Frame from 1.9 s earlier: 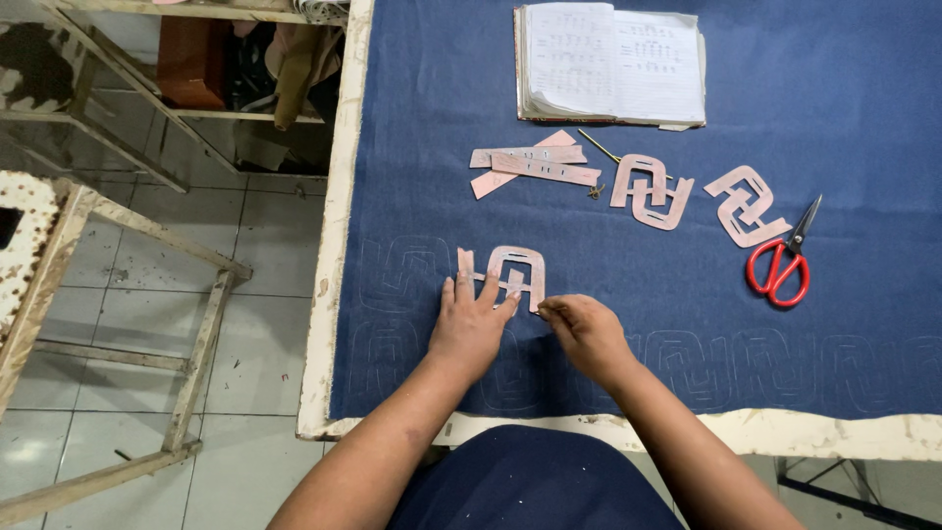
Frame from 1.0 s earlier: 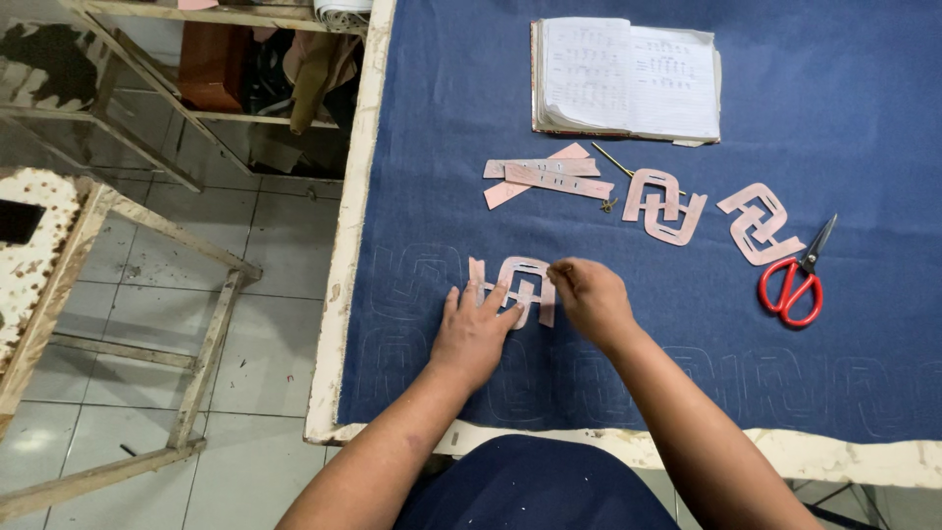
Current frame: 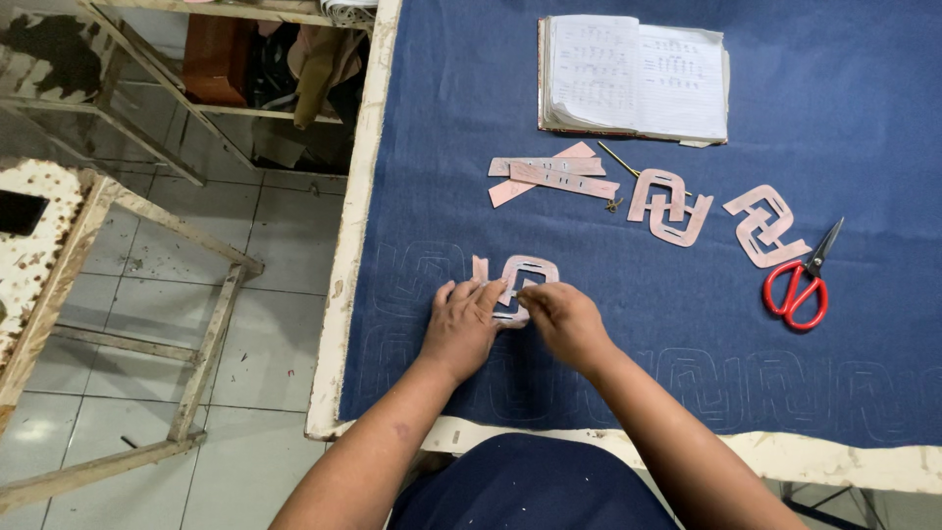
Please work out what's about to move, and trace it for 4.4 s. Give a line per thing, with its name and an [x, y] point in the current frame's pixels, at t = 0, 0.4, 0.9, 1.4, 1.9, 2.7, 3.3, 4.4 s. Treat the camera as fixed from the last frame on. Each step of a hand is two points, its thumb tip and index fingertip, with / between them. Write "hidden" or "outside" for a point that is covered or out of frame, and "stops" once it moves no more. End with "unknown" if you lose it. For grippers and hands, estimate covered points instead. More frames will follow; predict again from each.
pink interlocking-loop template: [515, 291] [517, 292] [515, 290] [517, 292] [515, 292] [516, 291] [520, 301] [591, 294]
thin gold marking pen: [521, 296] [522, 301] [505, 298] [507, 314] hidden hidden hidden [654, 320]
left hand: [502, 320]/[503, 280] [504, 324]/[503, 281] [499, 321]/[503, 282] [503, 322]/[503, 281] [496, 318]/[513, 283] [497, 308]/[513, 281] [500, 323]/[487, 270] [557, 327]/[550, 291]
right hand: [522, 299]/[520, 292] [523, 309]/[520, 305] [509, 304]/[506, 297] [514, 319]/[509, 312] [541, 277]/[541, 271] [546, 243]/[544, 235] [535, 285]/[545, 259] [630, 326]/[631, 310]

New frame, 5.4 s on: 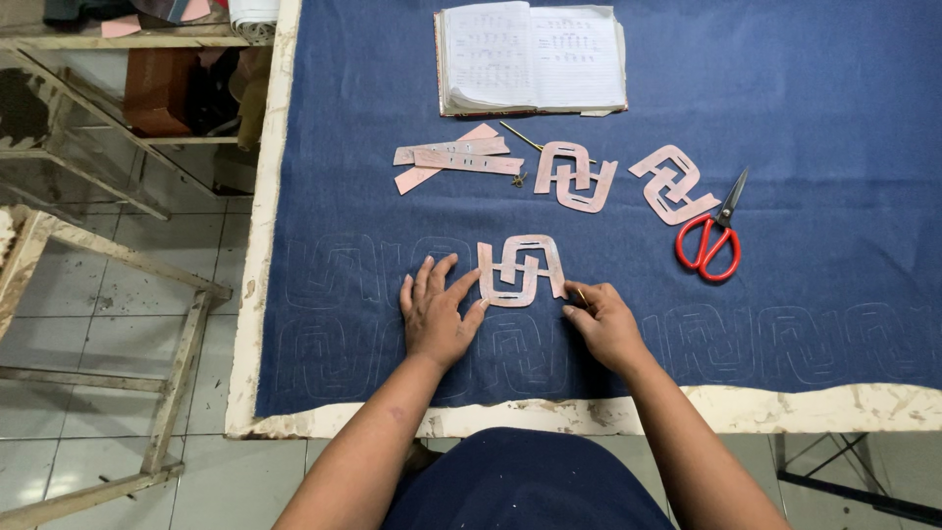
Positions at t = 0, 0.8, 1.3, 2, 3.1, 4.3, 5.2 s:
thin gold marking pen: [583, 296] [581, 299] [580, 300] [532, 244] [495, 234] [527, 266] [541, 250]
left hand: [487, 305]/[480, 272] [485, 304]/[478, 273] [484, 304]/[479, 273] [500, 309]/[487, 268] [493, 295]/[496, 289] [490, 295]/[508, 273] [489, 294]/[507, 274]
right hand: [563, 306]/[563, 280] [565, 309]/[564, 282] [563, 309]/[562, 284] [530, 244]/[530, 241] [484, 230]/[486, 228] [531, 268]/[534, 270] [533, 249]/[535, 245]

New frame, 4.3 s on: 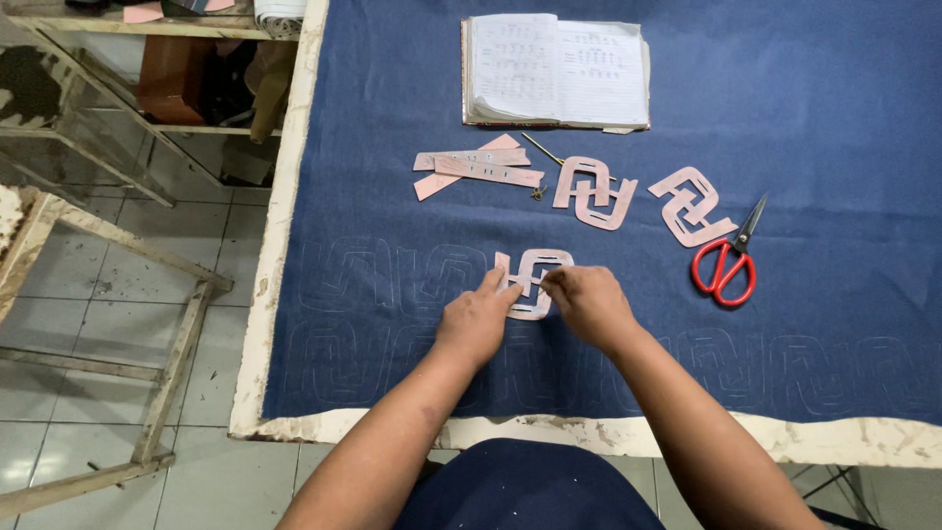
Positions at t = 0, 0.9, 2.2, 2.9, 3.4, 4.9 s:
thin gold marking pen: [540, 278] [555, 263] [550, 284] [511, 307] [526, 276] hidden
left hand: [501, 305]/[519, 284] [499, 304]/[518, 285] [496, 306]/[519, 285] [506, 332]/[499, 296] [509, 311]/[504, 291] [521, 305]/[548, 285]
right hand: [544, 281]/[546, 283] [547, 262]/[549, 257] [557, 291]/[560, 284] [509, 310]/[508, 302] [526, 263]/[530, 259] [553, 239]/[555, 233]

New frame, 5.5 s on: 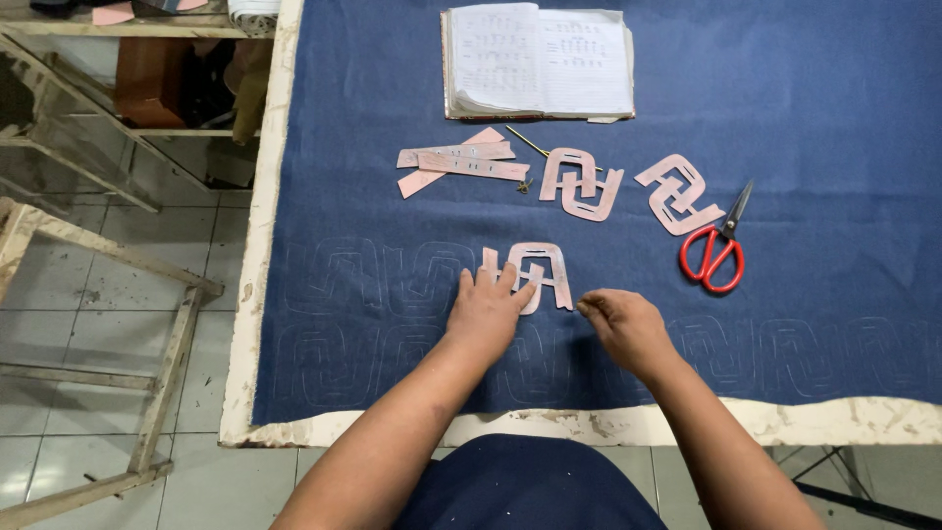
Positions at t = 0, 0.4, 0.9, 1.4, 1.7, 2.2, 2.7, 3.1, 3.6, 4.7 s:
thin gold marking pen: [580, 302] [571, 303] [564, 292] [557, 281] [546, 274] [528, 261] [528, 281] [513, 284] [519, 301] hidden
left hand: [509, 307]/[534, 283] [509, 309]/[531, 283] [508, 308]/[533, 282] [504, 307]/[529, 284] [505, 304]/[531, 286] [500, 292]/[514, 262] [498, 291]/[512, 260] [497, 289]/[511, 259] [497, 297]/[516, 267] [497, 302]/[504, 270]
right hand: [581, 307]/[581, 301] [573, 302]/[574, 298] [564, 293]/[565, 287] [559, 269]/[561, 265] [543, 240]/[548, 234] [528, 264]/[528, 259] [524, 288]/[525, 281] [512, 282]/[512, 277] [523, 302]/[522, 297] [528, 264]/[522, 233]

